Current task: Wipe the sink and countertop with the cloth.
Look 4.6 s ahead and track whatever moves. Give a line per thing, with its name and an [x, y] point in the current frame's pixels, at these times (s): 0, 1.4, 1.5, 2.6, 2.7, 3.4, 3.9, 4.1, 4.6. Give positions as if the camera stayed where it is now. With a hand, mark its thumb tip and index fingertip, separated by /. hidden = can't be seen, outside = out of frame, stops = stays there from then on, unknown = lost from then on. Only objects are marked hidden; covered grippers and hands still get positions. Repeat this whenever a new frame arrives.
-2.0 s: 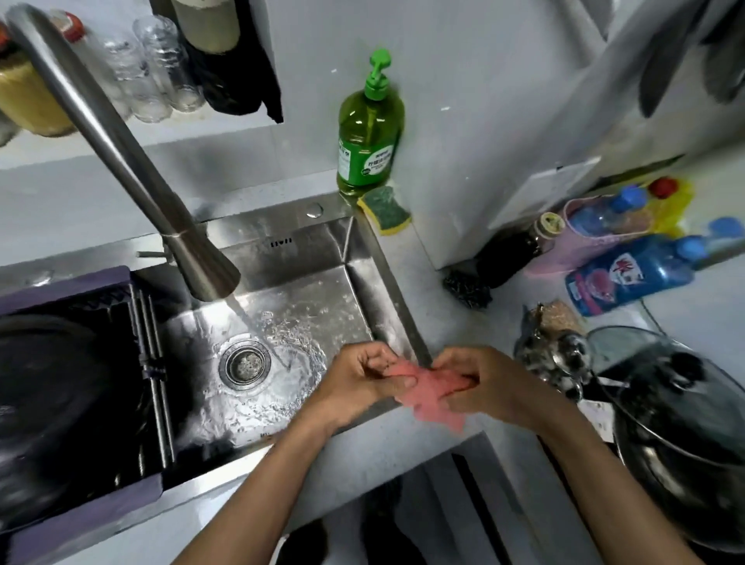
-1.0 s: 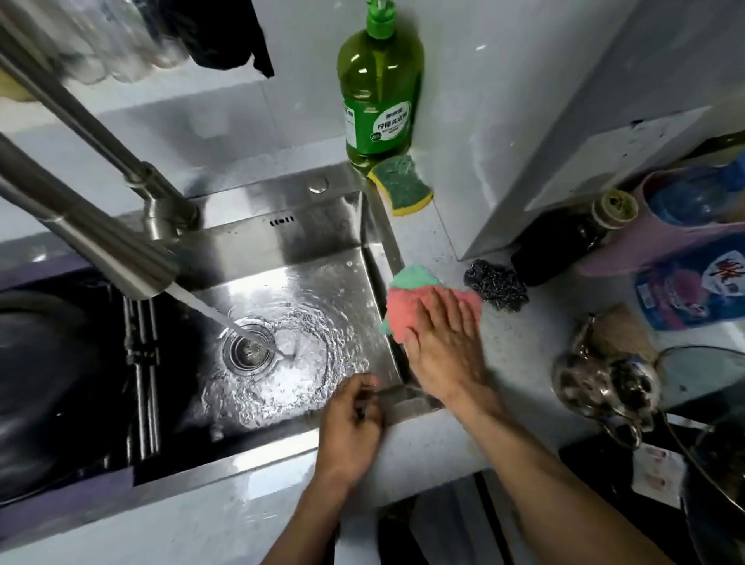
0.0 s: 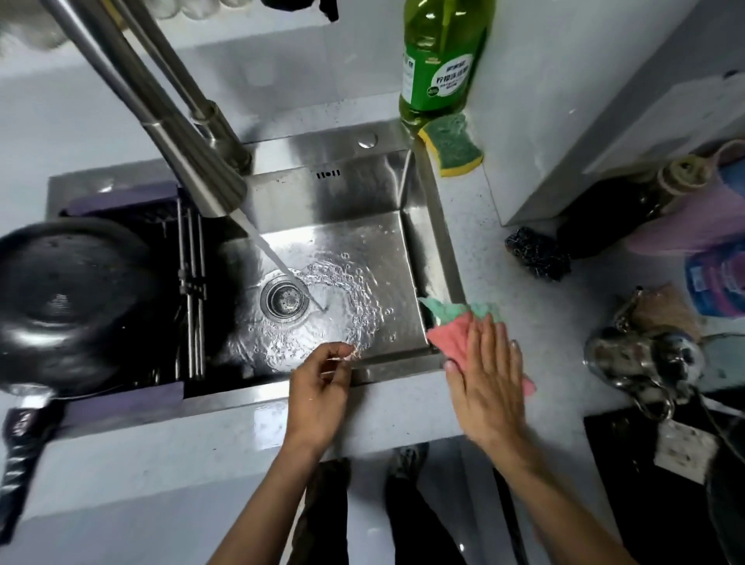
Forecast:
pink and green cloth: [459, 333] [33, 430] outside outside outside outside outside [37, 154] [152, 136]
black wok: [76, 305] [43, 305] [35, 303] [121, 305] [124, 307] [62, 312] stops
left hand: [345, 367]/[351, 358] outside outside outside outside outside [17, 229]/[24, 226] [60, 220]/[59, 210] [79, 214]/[68, 195]
right hand: [441, 369]/[464, 338] [33, 467]/[97, 419] outside/[16, 443] [4, 436]/[57, 439] outside/[59, 444] outside [2, 187]/[10, 168] [45, 162]/[70, 160] [158, 165]/[173, 140]

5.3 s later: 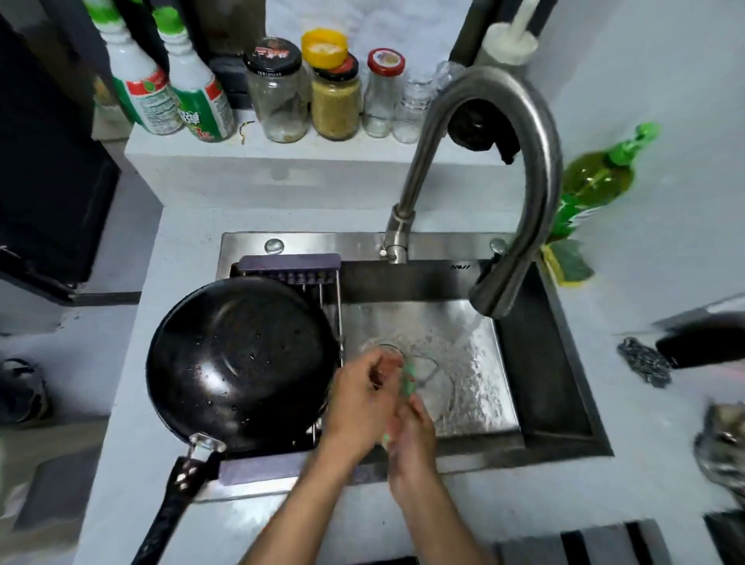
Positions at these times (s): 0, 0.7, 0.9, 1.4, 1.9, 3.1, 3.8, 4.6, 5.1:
pink and green cloth: [404, 387] [521, 353] [494, 291] [455, 221] [509, 228] [499, 221] [522, 227] [583, 314] [492, 374]
green and yellow sponge: [567, 262] [567, 262] [567, 262] [567, 262] [564, 260] [628, 374] stops
green dish soap pump bottle: [591, 189] [591, 189] [591, 189] [591, 189] [591, 189] [591, 189] [578, 154] [584, 191] [580, 193]
steel faucet with pull-out spray head: [501, 285] [456, 291] [486, 291] stops
left hand: [397, 374]/[408, 366] [519, 331]/[478, 278] [492, 336]/[466, 288] [464, 351]/[472, 330] [507, 314]/[515, 307] [494, 258]/[499, 247] [593, 170]/[565, 123] [583, 218]/[550, 187] [421, 388]/[383, 356]
right hand: [395, 396]/[387, 384] [506, 354]/[498, 342] [483, 289]/[478, 268] [427, 246]/[424, 222] [558, 281]/[567, 262] [480, 244]/[478, 228] [492, 245]/[490, 225] [578, 366]/[567, 335] [494, 379]/[485, 361]

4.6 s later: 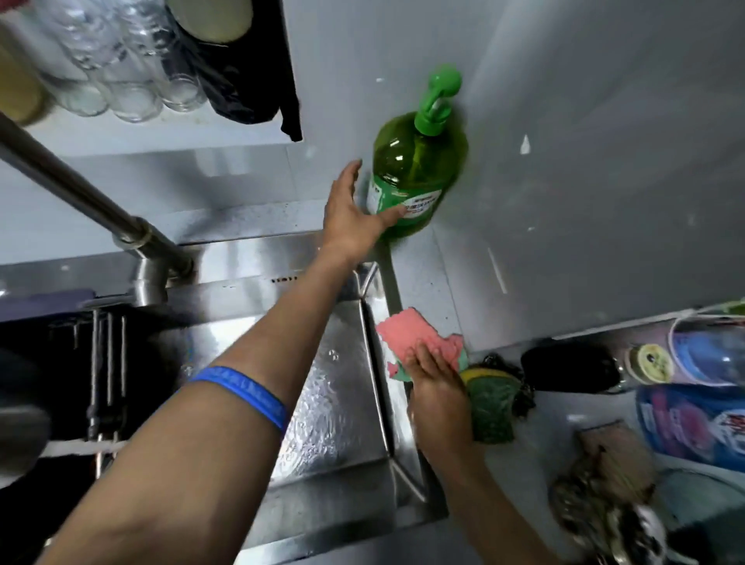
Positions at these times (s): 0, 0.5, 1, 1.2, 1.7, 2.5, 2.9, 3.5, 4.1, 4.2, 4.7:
pink and green cloth: [417, 340] [270, 446] [208, 449] [184, 448] [198, 451] [219, 457] [260, 419] [318, 400] [371, 377] [379, 384] [356, 405]
left hand: [404, 213]/[365, 168] [78, 538]/outside [156, 455]/[147, 418] [179, 413]/[195, 397] [198, 407]/[209, 419] [202, 425]/[223, 415] [228, 425]/[249, 409] [292, 413]/[291, 404] [324, 383]/[339, 379] [337, 384]/[349, 381] [333, 358]/[348, 372]
right hand: [419, 400]/[410, 360] [292, 443]/[284, 418] [209, 431]/[215, 403] [180, 409]/[186, 401] [208, 403]/[197, 405] [219, 401]/[207, 424] [236, 408]/[223, 423] [314, 355]/[294, 353] [374, 329]/[393, 379] [357, 345]/[373, 367] [381, 361]/[349, 365]

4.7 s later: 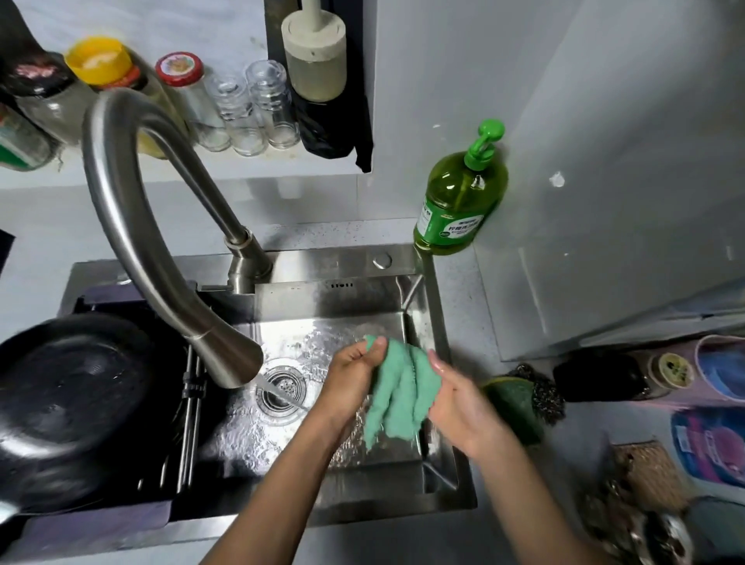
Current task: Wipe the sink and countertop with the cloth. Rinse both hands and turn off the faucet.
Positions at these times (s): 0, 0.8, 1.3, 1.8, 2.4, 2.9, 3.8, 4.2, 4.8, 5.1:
pink and green cloth: [400, 389] [437, 347] [463, 272] [447, 287] stops
green and yellow sponge: [514, 407] [514, 407] [514, 407] [505, 401] [467, 285] stops
steel wool scourer: [544, 394] [544, 394] [544, 394] [544, 394] [544, 394] [454, 379] [446, 349] stops
steel faucet with pull-out spray head: [227, 353] [227, 353] [227, 353] [227, 353] [227, 353] [227, 353] [227, 353] [263, 345] [362, 333] [338, 405]
left hand: [385, 345]/[397, 357] [431, 297]/[436, 279] [389, 385]/[399, 370] [408, 409]/[418, 403] [388, 424]/[400, 412] [368, 432]/[378, 417] [250, 372]/[262, 384] [231, 415]/[242, 428] [182, 506]/[196, 487] [175, 522]/[180, 479]
right hand: [424, 352]/[396, 356] [480, 353]/[479, 352] [438, 292]/[446, 268] [480, 429]/[503, 407] [475, 357]/[473, 335] [465, 401]/[467, 374] [249, 385]/[243, 362] [243, 338]/[267, 344] [346, 339]/[357, 354] [316, 401]/[330, 416]

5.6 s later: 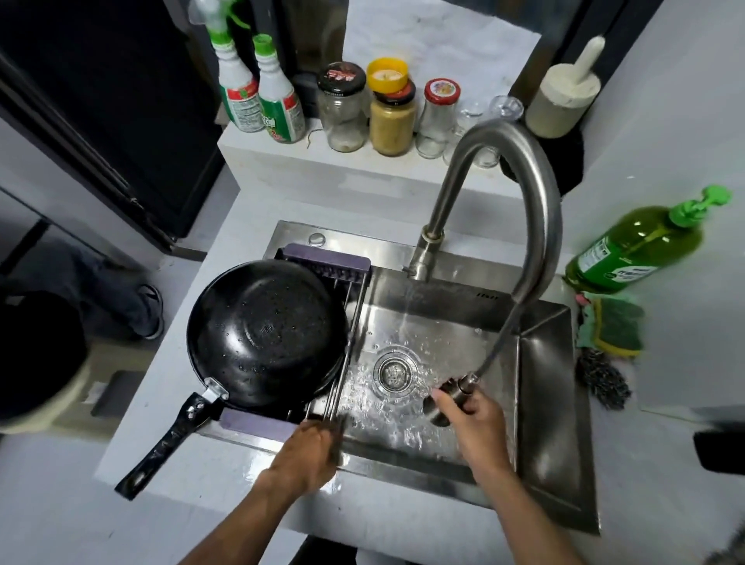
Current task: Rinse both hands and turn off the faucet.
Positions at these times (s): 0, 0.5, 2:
steel faucet with pull-out spray head: [448, 400] [423, 318] [408, 386]
right hand: [433, 392]/[438, 400] [406, 321]/[410, 321] [402, 385]/[408, 396]

